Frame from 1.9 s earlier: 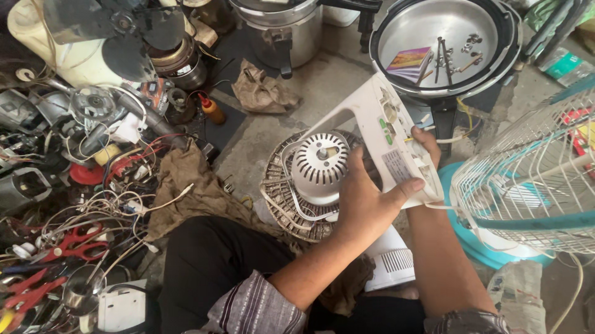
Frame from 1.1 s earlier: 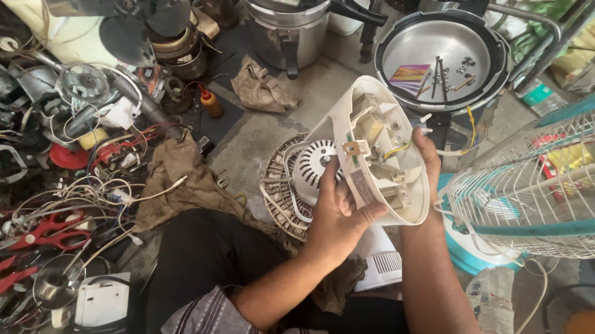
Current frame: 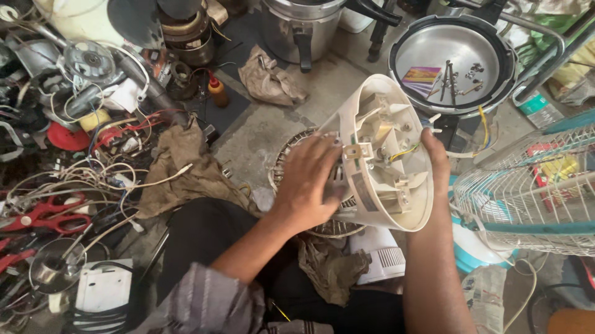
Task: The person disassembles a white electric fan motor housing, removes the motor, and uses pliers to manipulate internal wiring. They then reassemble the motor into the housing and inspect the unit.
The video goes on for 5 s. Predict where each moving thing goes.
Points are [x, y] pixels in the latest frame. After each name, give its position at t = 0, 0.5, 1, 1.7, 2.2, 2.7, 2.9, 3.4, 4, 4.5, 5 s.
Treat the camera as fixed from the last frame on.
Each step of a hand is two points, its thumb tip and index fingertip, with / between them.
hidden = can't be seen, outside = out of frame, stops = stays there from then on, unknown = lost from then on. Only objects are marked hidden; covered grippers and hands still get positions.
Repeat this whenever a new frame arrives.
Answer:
white electric fan body: [358, 167] [359, 169] [359, 168] [369, 170] [365, 177] [362, 172] [362, 173] [360, 172] [366, 166] [358, 170] [342, 183]
left hand: [335, 194]/[329, 151] [358, 172]/[339, 141] [346, 165]/[338, 139] [363, 176]/[345, 141] [364, 177]/[348, 143] [360, 176]/[341, 142] [359, 175]/[340, 142] [357, 179]/[341, 146] [338, 220]/[323, 193] [301, 185]/[296, 166] [284, 161]/[287, 147]
right hand: [432, 137]/[394, 127] [431, 147]/[391, 135] [434, 144]/[389, 131] [439, 144]/[398, 130] [416, 158]/[393, 150] [413, 161]/[392, 155] [413, 162]/[393, 156] [425, 168]/[404, 161] [448, 174]/[417, 153] [430, 197]/[409, 169] [377, 226]/[371, 201]

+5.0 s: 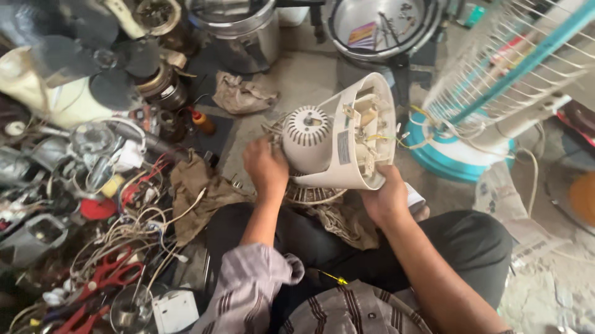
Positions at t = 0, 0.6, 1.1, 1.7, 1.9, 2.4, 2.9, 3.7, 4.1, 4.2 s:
green-handled long-nose pliers: hidden [514, 312] [514, 312] [514, 312] [514, 312] [514, 312] [493, 304] [480, 241] [422, 166] [419, 158]
left hand: [278, 147]/[275, 134] [383, 158]/[378, 149] [366, 151]/[362, 139] [363, 154]/[362, 143] [365, 154]/[365, 142] [363, 157]/[358, 141] [363, 155]/[361, 129] [368, 162]/[369, 145] [362, 161]/[365, 147] [362, 160]/[365, 146]
right hand: [380, 162]/[366, 145] [379, 178]/[373, 165] [375, 177]/[367, 162] [376, 181]/[369, 165] [374, 180]/[367, 167] [377, 257]/[372, 241] [487, 312]/[500, 313] [482, 273]/[474, 260] [438, 188]/[428, 189] [435, 175]/[428, 179]

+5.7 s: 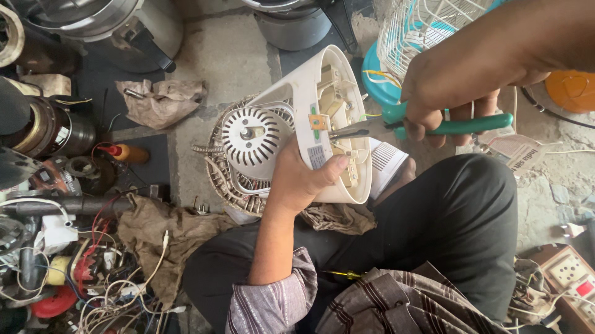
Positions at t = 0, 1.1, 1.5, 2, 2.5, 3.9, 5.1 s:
white electric fan body: [290, 139] [289, 140] [290, 137] [301, 136] [301, 137] [321, 136] [326, 138]
green-handled long-nose pliers: [404, 121] [398, 132] [406, 149] [411, 169] [452, 131] [432, 136] [431, 154]
left hand: [343, 159]/[333, 129] [341, 159]/[335, 133] [340, 156]/[328, 130] [304, 143]/[322, 125] [322, 143]/[324, 128] [329, 145]/[334, 131] [335, 141]/[341, 128]
right hand: [432, 129]/[425, 128] [442, 157]/[450, 146] [450, 156]/[425, 168] [449, 182]/[414, 187] [469, 165]/[459, 132] [468, 140]/[467, 138] [461, 171]/[455, 164]

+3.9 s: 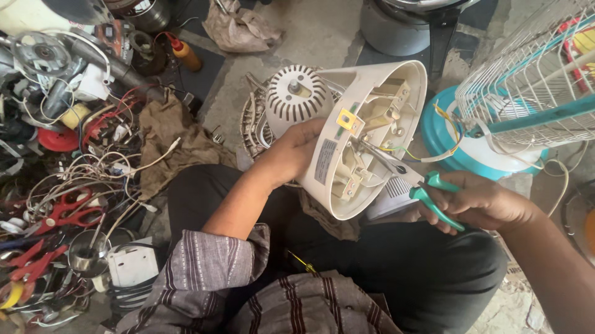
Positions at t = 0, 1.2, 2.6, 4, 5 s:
green-handled long-nose pliers: [420, 186] [408, 201] [469, 179] [452, 188] [436, 186]
right hand: [448, 208]/[448, 206] [425, 230]/[425, 222] [516, 209]/[491, 200] [486, 227]/[473, 205] [453, 219]/[446, 195]

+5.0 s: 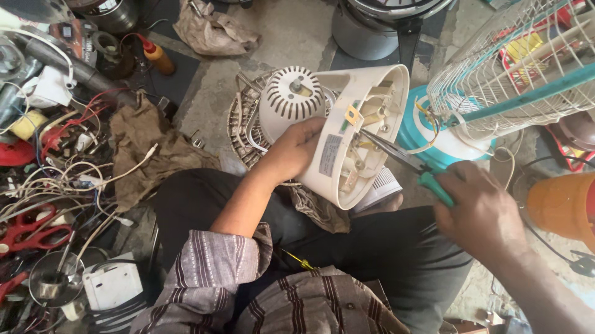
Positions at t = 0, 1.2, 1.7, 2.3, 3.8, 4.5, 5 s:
white electric fan body: [325, 128] [325, 130] [318, 114] [313, 121] [311, 125] [312, 130] [306, 130]
green-handled long-nose pliers: [424, 173] [481, 175] [471, 289] [472, 294] stops
left hand: [329, 135]/[340, 129] [333, 144]/[338, 134] [325, 135]/[329, 126] [316, 139]/[321, 131] [319, 143]/[325, 134] [331, 132]/[333, 140] [316, 136]/[324, 130]
right hand: [437, 204]/[429, 183] [479, 197]/[482, 185] [458, 305]/[460, 291] [463, 272]/[486, 271] [367, 163]/[352, 166] [366, 169]/[357, 157] [359, 169]/[357, 160]

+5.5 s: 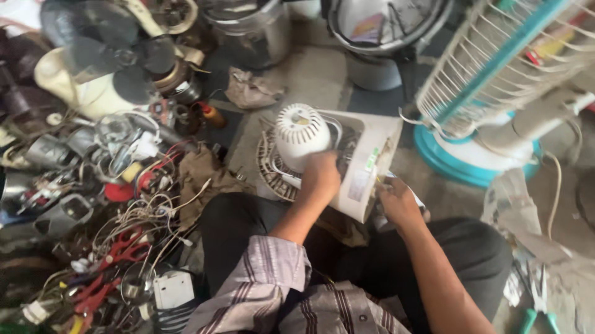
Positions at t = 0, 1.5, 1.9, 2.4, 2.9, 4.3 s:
white electric fan body: [335, 158] [296, 160] [298, 162] [309, 162] [325, 167] [337, 163]
small metal linkage bracket: hidden [301, 122] [303, 119] [312, 119] [319, 117] [329, 116]
left hand: [336, 162]/[338, 158] [278, 121]/[285, 109] [287, 125]/[293, 113] [299, 123]/[301, 113] [306, 122]/[307, 111] [314, 120]/[313, 110]
right hand: [379, 187]/[380, 181] [310, 125]/[313, 113] [313, 123]/[317, 115] [437, 169]/[439, 163] [502, 284]/[509, 286] [379, 215]/[398, 209]

